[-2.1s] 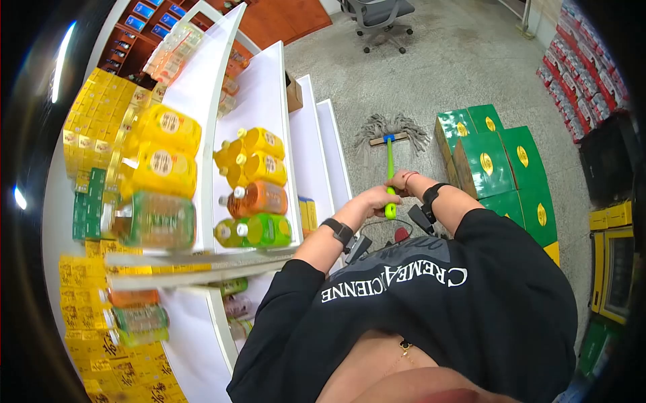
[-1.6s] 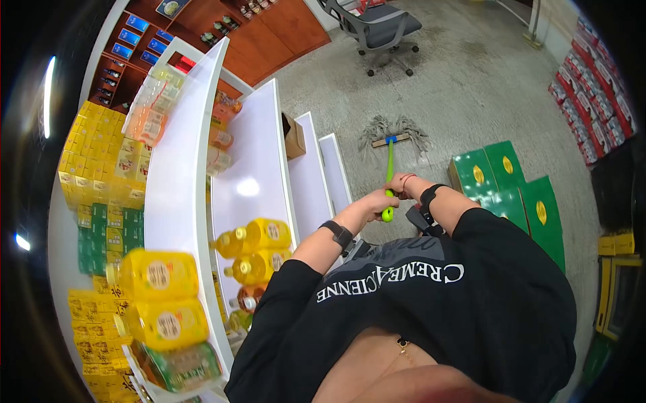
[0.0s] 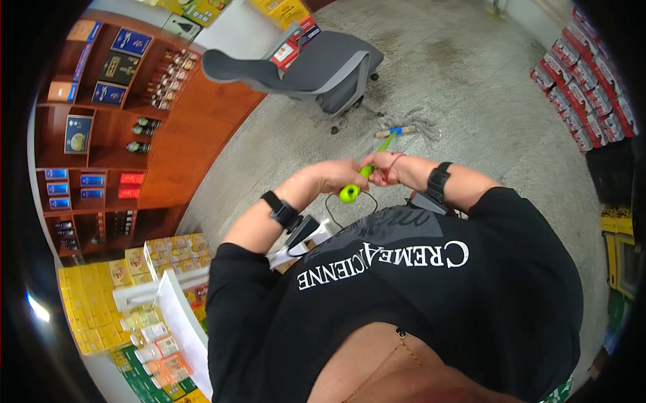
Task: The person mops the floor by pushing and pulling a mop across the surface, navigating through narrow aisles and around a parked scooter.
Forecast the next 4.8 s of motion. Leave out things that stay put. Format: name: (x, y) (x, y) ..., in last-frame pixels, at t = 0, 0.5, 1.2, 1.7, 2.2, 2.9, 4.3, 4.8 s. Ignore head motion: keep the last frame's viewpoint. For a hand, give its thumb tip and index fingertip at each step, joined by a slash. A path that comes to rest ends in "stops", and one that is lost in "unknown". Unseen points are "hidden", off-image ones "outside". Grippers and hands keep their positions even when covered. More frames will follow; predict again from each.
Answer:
string mop with green handle: (386, 144) (445, 101) (495, 68) (551, 89) (581, 98) (621, 181) hidden hidden
left hand: (367, 187)/(367, 183) (407, 120)/(417, 116) (455, 62)/(462, 64) (522, 55)/(531, 65) (565, 64)/(572, 78) (617, 151)/(616, 158) unknown
right hand: (361, 162)/(365, 172) (415, 111)/(412, 119) (466, 64)/(464, 67) (526, 68)/(523, 69) (568, 80)/(561, 79) (615, 164)/(612, 161) (627, 279)/(622, 280) unknown

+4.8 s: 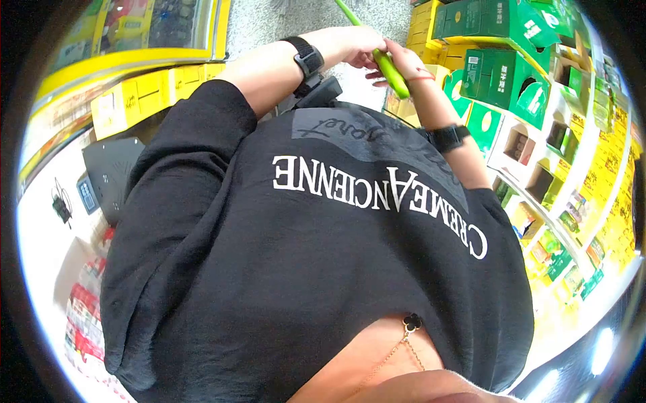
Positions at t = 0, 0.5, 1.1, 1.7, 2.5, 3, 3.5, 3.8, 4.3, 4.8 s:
string mop with green handle: (349, 14) outside hidden hidden hidden hidden hidden hidden hidden hidden
left hand: (385, 47)/(383, 53) outside outside unknown
right hand: (385, 39)/(373, 47) outside unknown

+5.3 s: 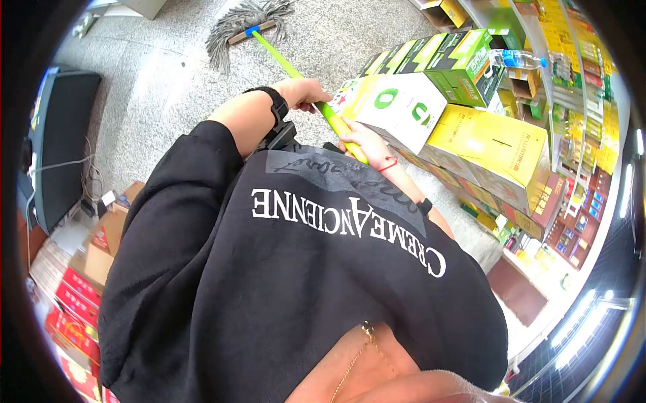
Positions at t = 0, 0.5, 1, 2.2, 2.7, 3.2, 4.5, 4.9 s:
string mop with green handle: (279, 56) (333, 11) outside outside outside hidden hidden hidden
left hand: (335, 100)/(319, 110) (360, 70)/(341, 72) (413, 24)/(396, 25) outside outside unknown
right hand: (343, 134)/(337, 118) (356, 89)/(351, 86) (416, 20)/(413, 24) outside outside unknown

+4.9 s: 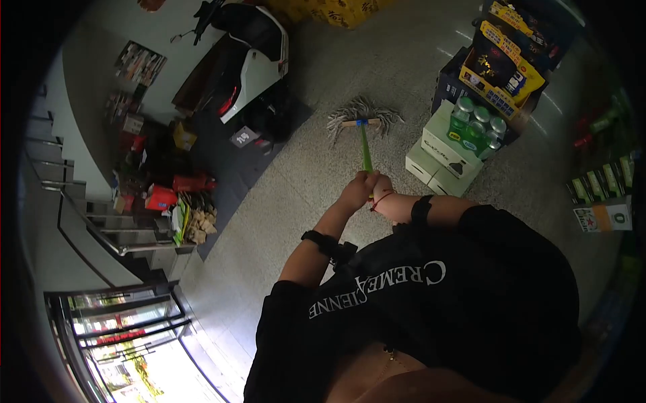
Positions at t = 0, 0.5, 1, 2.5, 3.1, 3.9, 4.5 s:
string mop with green handle: (365, 149) (358, 75) (360, 60) outside outside outside outside
left hand: (374, 173)/(369, 175) (338, 84)/(337, 94) (333, 60)/(328, 65) outside outside outside outside
right hand: (368, 175)/(363, 181) (337, 97)/(331, 103) (349, 93)/(352, 95) outside outside outside outside

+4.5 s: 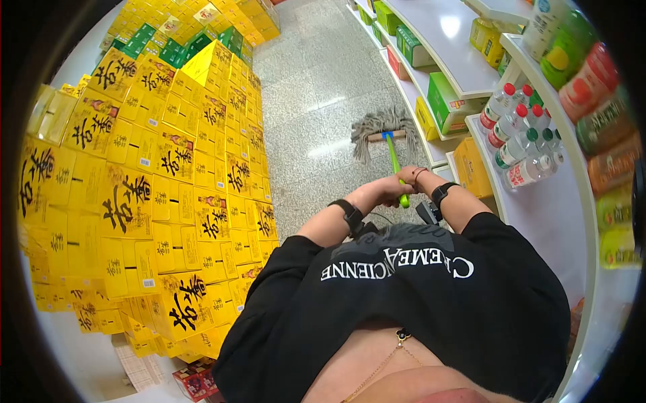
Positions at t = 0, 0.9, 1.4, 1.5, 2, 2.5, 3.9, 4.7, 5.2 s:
string mop with green handle: (394, 156) (351, 44) (317, 17) (315, 15) (313, 8) outside outside outside outside
left hand: (414, 192)/(405, 197) (356, 61)/(353, 67) (321, 19)/(317, 25) (318, 16)/(317, 21) (315, 11)/(312, 17) outside outside outside outside
right hand: (396, 179)/(397, 182) (349, 65)/(355, 67) (319, 29)/(322, 29) (317, 26)/(320, 26) (314, 18)/(316, 20) (315, 1)/(318, 3) outside outside outside

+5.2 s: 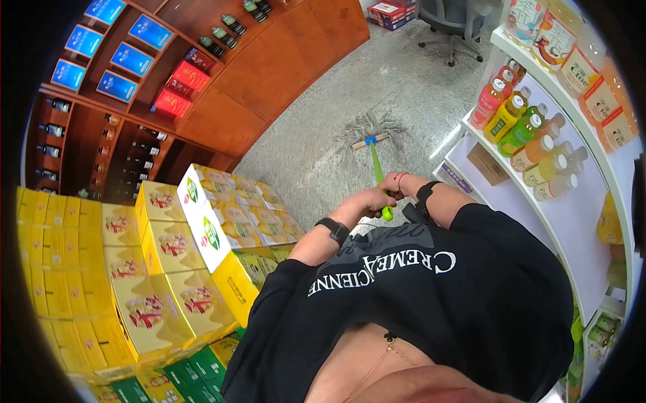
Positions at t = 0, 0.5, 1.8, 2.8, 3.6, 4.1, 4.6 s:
string mop with green handle: (376, 163) (362, 93) (411, 39) (483, 34) (522, 41) (546, 63) (562, 88)
left hand: (398, 204)/(390, 206) (359, 119)/(350, 124) (396, 49)/(391, 49) (470, 35)/(468, 35) (508, 31)/(507, 30) (539, 50)/(537, 51) (552, 74)/(551, 73)
right hand: (378, 188)/(383, 193) (348, 117)/(354, 121) (401, 50)/(400, 54) (472, 39)/(470, 42) (511, 40)/(510, 41) (539, 68)/(535, 67) (554, 89)/(552, 88)

